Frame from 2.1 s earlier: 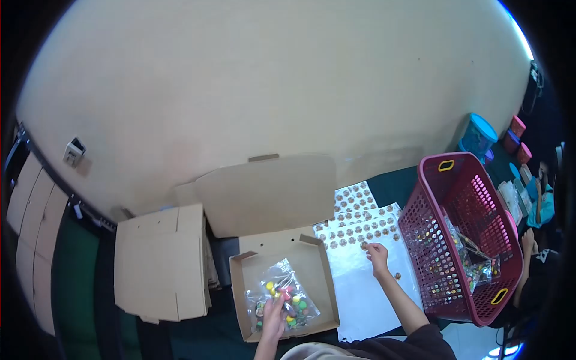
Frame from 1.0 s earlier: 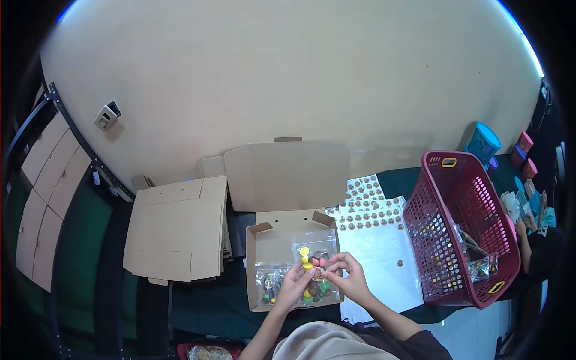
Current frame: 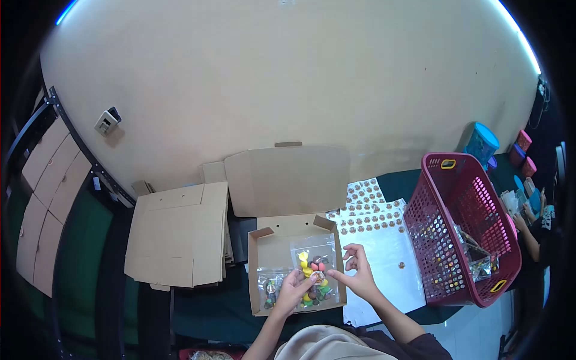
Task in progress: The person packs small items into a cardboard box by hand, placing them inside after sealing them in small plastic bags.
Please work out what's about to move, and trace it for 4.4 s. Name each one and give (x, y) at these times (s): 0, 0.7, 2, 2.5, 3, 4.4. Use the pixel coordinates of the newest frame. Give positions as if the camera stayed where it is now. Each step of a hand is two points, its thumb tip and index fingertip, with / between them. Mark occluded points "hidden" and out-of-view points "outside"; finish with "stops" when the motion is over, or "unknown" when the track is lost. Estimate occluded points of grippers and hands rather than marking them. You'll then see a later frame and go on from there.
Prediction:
left hand: (314, 277)/(313, 266) (322, 282)/(318, 267) (320, 283)/(319, 268) (312, 274)/(314, 267) (303, 267)/(302, 265) (309, 269)/(309, 268)
right hand: (329, 274)/(343, 253) (328, 277)/(329, 266) (325, 272)/(327, 267) (320, 279)/(325, 268) (323, 271)/(329, 253) (312, 271)/(319, 266)

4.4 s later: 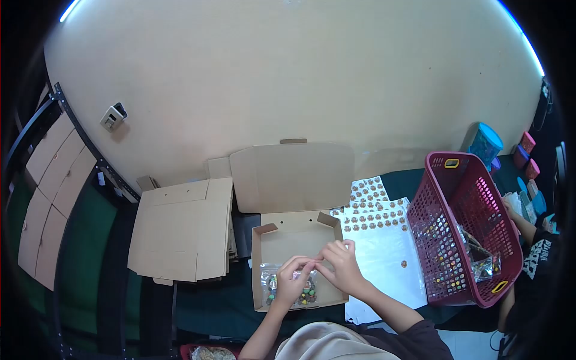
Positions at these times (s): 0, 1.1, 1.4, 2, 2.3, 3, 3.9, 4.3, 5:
clear bag of colorful candies: (311, 273) (316, 259) (305, 259) (315, 273) (315, 271) (326, 275) (311, 281) (317, 282) (317, 282)
round brown sticker: hidden hidden hidden (317, 271) (317, 270) (325, 277) (313, 282) (321, 283) (321, 283)
left hand: (313, 264)/(313, 263) (315, 279)/(304, 254) (310, 280)/(306, 262) (310, 280)/(325, 280) (310, 283)/(322, 283) (311, 292)/(310, 287) (302, 302)/(296, 278) (312, 299)/(307, 285) (315, 293)/(313, 286)
right hand: (316, 266)/(323, 261) (328, 259)/(327, 258) (327, 267)/(335, 248) (326, 279)/(322, 288) (325, 282)/(324, 286) (332, 281)/(333, 279) (315, 297)/(312, 288) (352, 293)/(348, 290) (475, 232)/(474, 230)

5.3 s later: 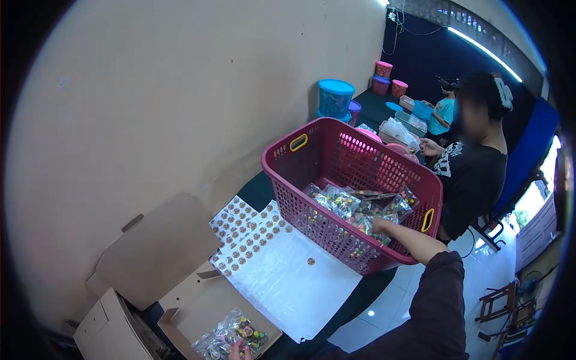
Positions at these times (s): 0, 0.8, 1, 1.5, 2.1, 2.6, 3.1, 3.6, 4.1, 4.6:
clear bag of colorful candies: hidden (362, 200) (355, 173) (271, 309) (237, 335) (232, 342) (211, 340) (207, 326) (211, 327) (213, 335)
round brown sticker: hidden hidden hidden (286, 231) (286, 231) (286, 231) (286, 231) (285, 229) (285, 229) (275, 242)
left hand: (246, 347)/(242, 340) (250, 347)/(244, 339) (252, 347)/(247, 339) (245, 346)/(254, 336) (247, 354)/(246, 349) (234, 350)/(232, 342) (211, 341)/(208, 335) (206, 327)/(205, 324) (210, 328)/(207, 324) (213, 338)/(207, 332)
right hand: (368, 235)/(372, 224) (369, 210)/(368, 201) (371, 186)/(370, 178) (286, 312)/(273, 313) (248, 345)/(240, 334) (236, 342)/(238, 340) (269, 254)/(271, 251) (291, 232)/(290, 227) (288, 238)/(287, 232) (280, 243)/(284, 243)

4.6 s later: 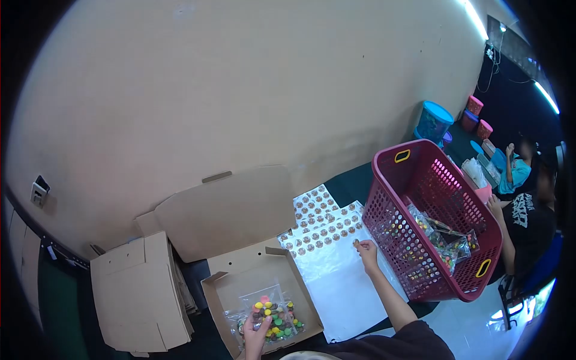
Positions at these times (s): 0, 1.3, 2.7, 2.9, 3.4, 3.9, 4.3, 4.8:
clear bag of colorful candies: (269, 314) (286, 326) (285, 325) (285, 324) stops
round brown sticker: (356, 242) hidden (283, 341) (282, 339) (285, 338) (281, 339) (277, 338) hidden
left hand: (268, 318)/(263, 309) (286, 334)/(280, 321) (292, 336)/(284, 320) (290, 334)/(282, 319) (285, 330)/(283, 318) (281, 325)/(280, 314) (278, 328)/(279, 319) (286, 331)/(280, 317)

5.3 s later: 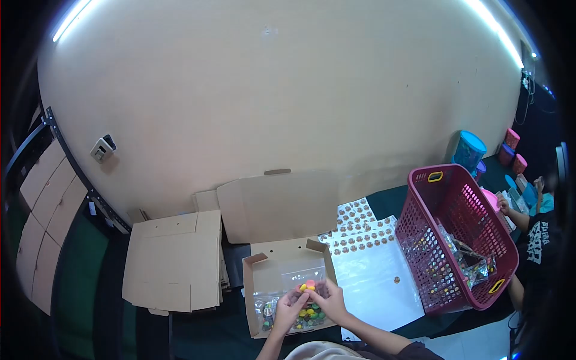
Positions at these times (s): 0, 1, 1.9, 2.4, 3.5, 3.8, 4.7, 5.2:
clear bag of colorful candies: (306, 297) (306, 295) (304, 295) (304, 300) (281, 303) (294, 296) (283, 294) (278, 300)
left hand: (307, 296)/(307, 289) (305, 299)/(306, 291) (302, 290)/(305, 285) (285, 285)/(287, 281) (263, 281)/(262, 282) (284, 281)/(277, 275) (268, 279)/(268, 282) (258, 277)/(261, 277)
right hand: (309, 291)/(313, 288) (308, 292)/(309, 286) (308, 299)/(311, 288) (309, 303)/(308, 291) (297, 301)/(305, 298) (310, 290)/(317, 291) (294, 301)/(301, 296) (295, 298)/(299, 299)

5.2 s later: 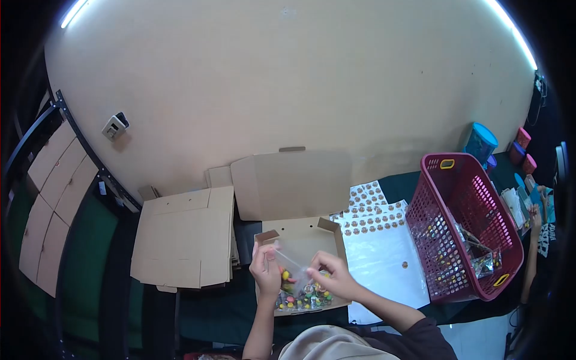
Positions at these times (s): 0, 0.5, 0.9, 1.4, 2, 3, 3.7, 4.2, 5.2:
clear bag of colorful candies: (292, 273) (296, 252) (302, 258) (309, 263) (327, 285) (325, 285) (331, 286) stops
round brown sticker: hidden (301, 259) (302, 256) (312, 264) (329, 283) (326, 284) (333, 285) stops
left hand: (272, 249)/(275, 250) (305, 269)/(297, 252) (295, 259)/(311, 254) (313, 275)/(315, 270) (323, 299)/(320, 278) (304, 299)/(284, 279) (311, 301)/(296, 279) (306, 299)/(291, 279) (322, 286)/(310, 271)
right hand: (310, 272)/(313, 273) (318, 267)/(318, 255) (321, 263)/(324, 255) (326, 267)/(325, 262) (335, 287)/(337, 274) (332, 292)/(325, 280) (347, 300)/(350, 289) (354, 306)/(355, 298) (461, 228)/(462, 224)

